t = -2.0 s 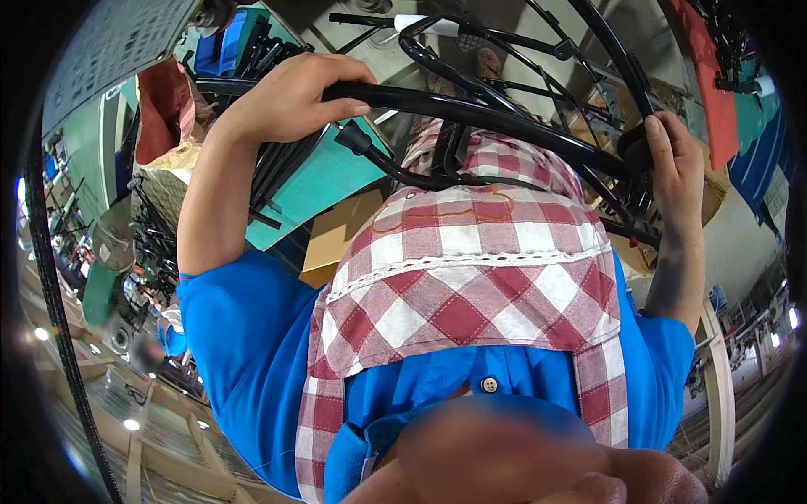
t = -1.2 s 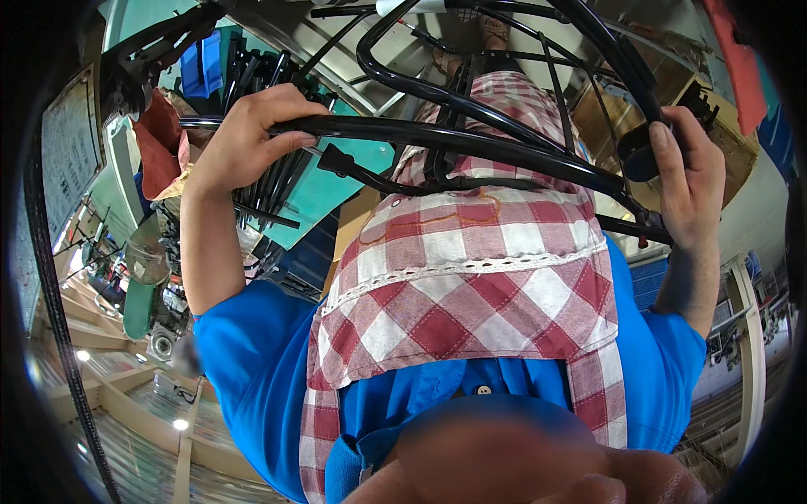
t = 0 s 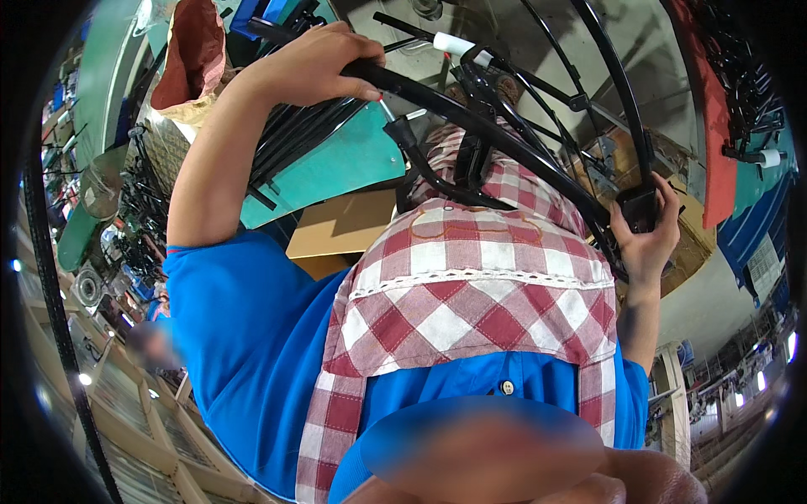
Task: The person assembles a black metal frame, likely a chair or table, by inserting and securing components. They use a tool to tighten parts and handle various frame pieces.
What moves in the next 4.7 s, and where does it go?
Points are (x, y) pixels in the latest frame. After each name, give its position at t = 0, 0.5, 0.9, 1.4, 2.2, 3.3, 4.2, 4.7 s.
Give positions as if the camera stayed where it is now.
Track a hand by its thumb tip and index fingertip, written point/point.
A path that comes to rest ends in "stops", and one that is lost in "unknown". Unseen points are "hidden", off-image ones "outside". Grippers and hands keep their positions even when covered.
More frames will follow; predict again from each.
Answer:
black tubular metal frame: (523, 149) (520, 151) (516, 158) (517, 154) (538, 89) (566, 72) stops
left hand: (376, 92)/(372, 62) (375, 99)/(372, 73) (367, 114)/(367, 84) (381, 108)/(381, 82) (370, 16)/(379, 9) outside outside outside
right hand: (616, 204)/(653, 173) (615, 213)/(654, 186) (614, 219)/(655, 192) (613, 221)/(654, 192) (643, 165)/(670, 133) (665, 148)/(687, 121) (637, 128)/(658, 106) (624, 124)/(651, 108)

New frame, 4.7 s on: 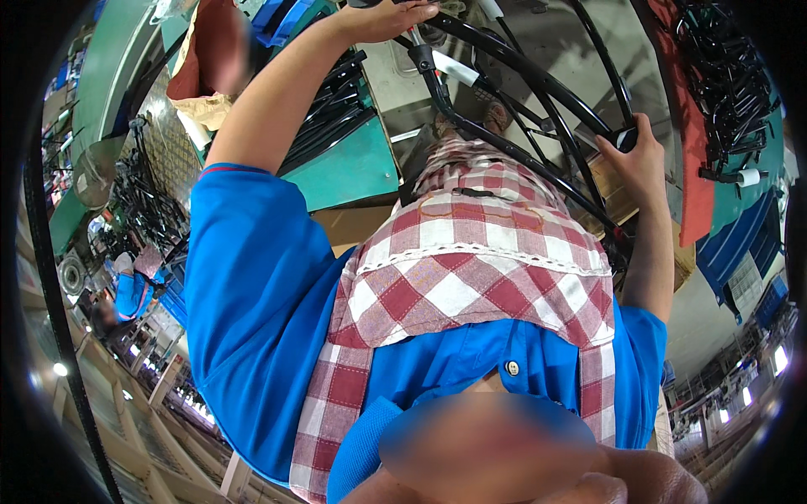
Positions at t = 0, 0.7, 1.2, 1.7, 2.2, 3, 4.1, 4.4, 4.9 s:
black tubular metal frame: (549, 86) (547, 77) (546, 78) (550, 81) (555, 80) (542, 68) (549, 69) (542, 68) (549, 59)
left hand: (422, 15)/(408, 8) (424, 15)/(425, 4) (431, 25)/(421, 9) (442, 29)/(424, 7) (431, 14)/(429, 7) (449, 32)/outside (441, 21)/outside (409, 12)/outside (444, 18)/outside
right hand: (602, 136)/(629, 122) (609, 129)/(635, 113) (611, 136)/(636, 114) (605, 134)/(631, 114) (615, 141)/(641, 123) (617, 130)/(640, 111) (621, 138)/(643, 121) (617, 140)/(642, 121) (640, 149)/(663, 136)

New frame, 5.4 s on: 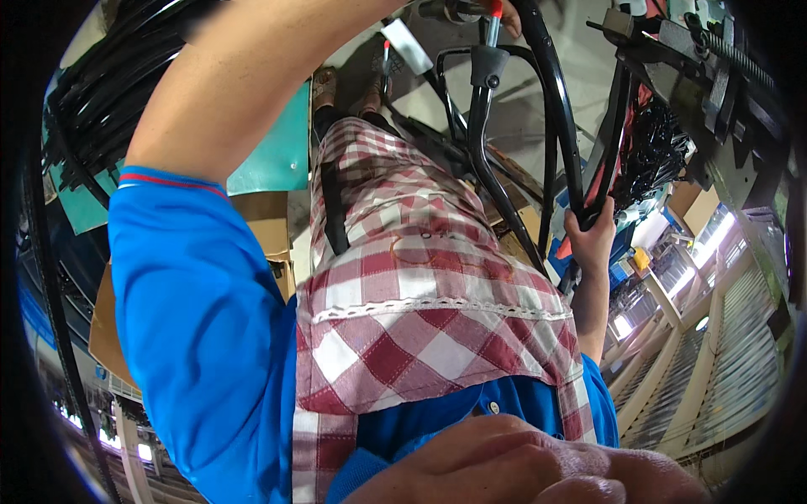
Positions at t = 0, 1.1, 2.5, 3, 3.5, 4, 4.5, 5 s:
black tubular metal frame: (555, 107) (553, 110) (532, 98) (532, 101) (528, 102) (528, 103) (533, 99) (528, 94)
left hand: (504, 17)/outside (496, 6)/outside outside outside outside outside outside outside
right hand: (570, 209)/(592, 204) (568, 200)/(591, 195) (547, 162)/(574, 156) stops

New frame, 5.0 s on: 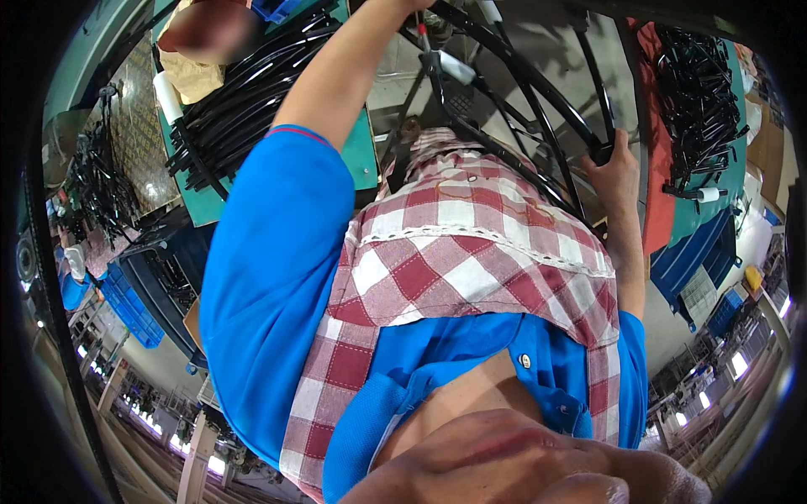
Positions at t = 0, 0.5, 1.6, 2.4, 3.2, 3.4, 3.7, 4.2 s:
black tubular metal frame: (540, 86) (549, 91) (533, 104) (534, 87) (538, 81) (539, 76) (535, 72) (542, 81)
left hand: outside outside outside (399, 1)/(389, 7) outside outside outside (474, 20)/(456, 11)
right hand: (591, 153)/(614, 133) (593, 161)/(622, 117) (583, 146)/(575, 160) (580, 120)/(587, 144) (602, 134)/(608, 160) (605, 137)/(610, 162) stops

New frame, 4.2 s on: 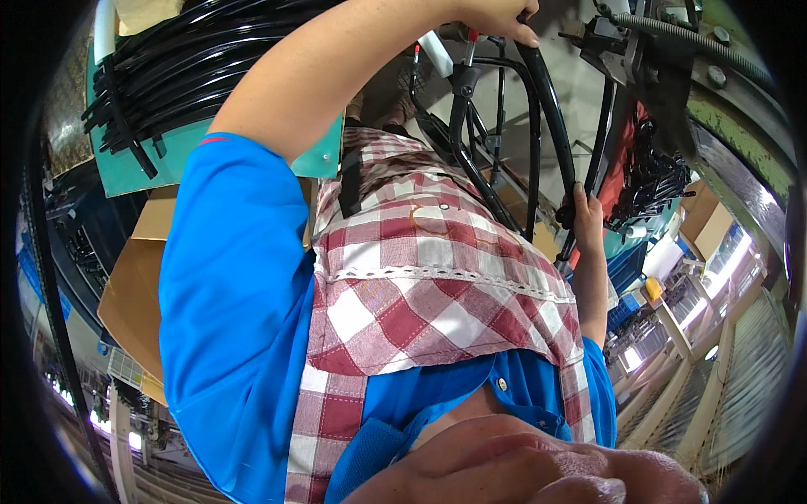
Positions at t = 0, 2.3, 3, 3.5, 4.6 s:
black tubular metal frame: (551, 120) (584, 157) (578, 142) (540, 108) (524, 112)
right hand: (577, 184)/(569, 202) (598, 222)/(591, 237) (585, 196)/(578, 210) (558, 175)/(555, 186) (531, 187)/(562, 165)

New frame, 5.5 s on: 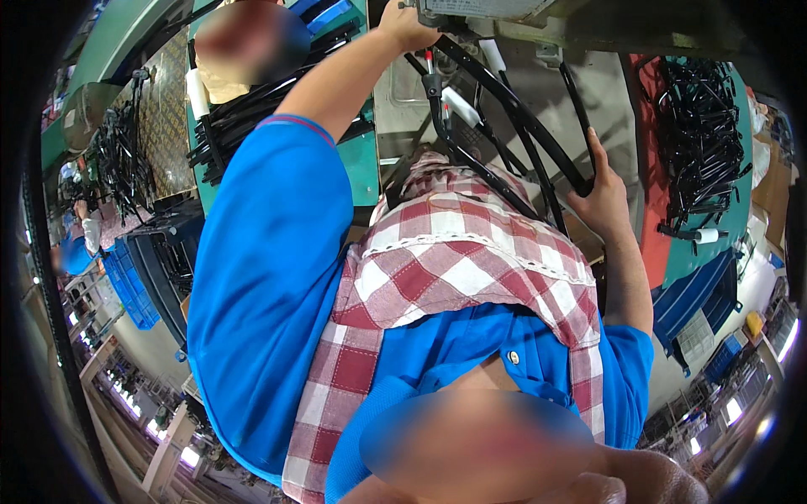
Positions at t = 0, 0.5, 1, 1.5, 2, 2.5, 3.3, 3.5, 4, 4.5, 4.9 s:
black tubular metal frame: (530, 123) (538, 120) (533, 125) (542, 128) (544, 127) (554, 130) (564, 132) (555, 130) (533, 113) (533, 109) (518, 103)
left hand: (433, 25)/(434, 15) (460, 31)/(461, 18) (452, 23)/(456, 5) (502, 197)/(510, 184) (501, 192)/(500, 190) (502, 203)/(497, 203) (517, 192)/(512, 193) (522, 192)/(517, 190) outside (455, 26)/(456, 14) (462, 46)/(453, 21)
right hand: (578, 190)/(593, 128) (586, 190)/(606, 138) (593, 169)/(579, 182) (596, 162)/(581, 182) (599, 169)/(577, 153) (601, 158)/(610, 151) (631, 141)/(605, 153) (608, 167)/(604, 156) (592, 154)/(602, 172) (584, 154)/(593, 165) (575, 156)/(583, 169)

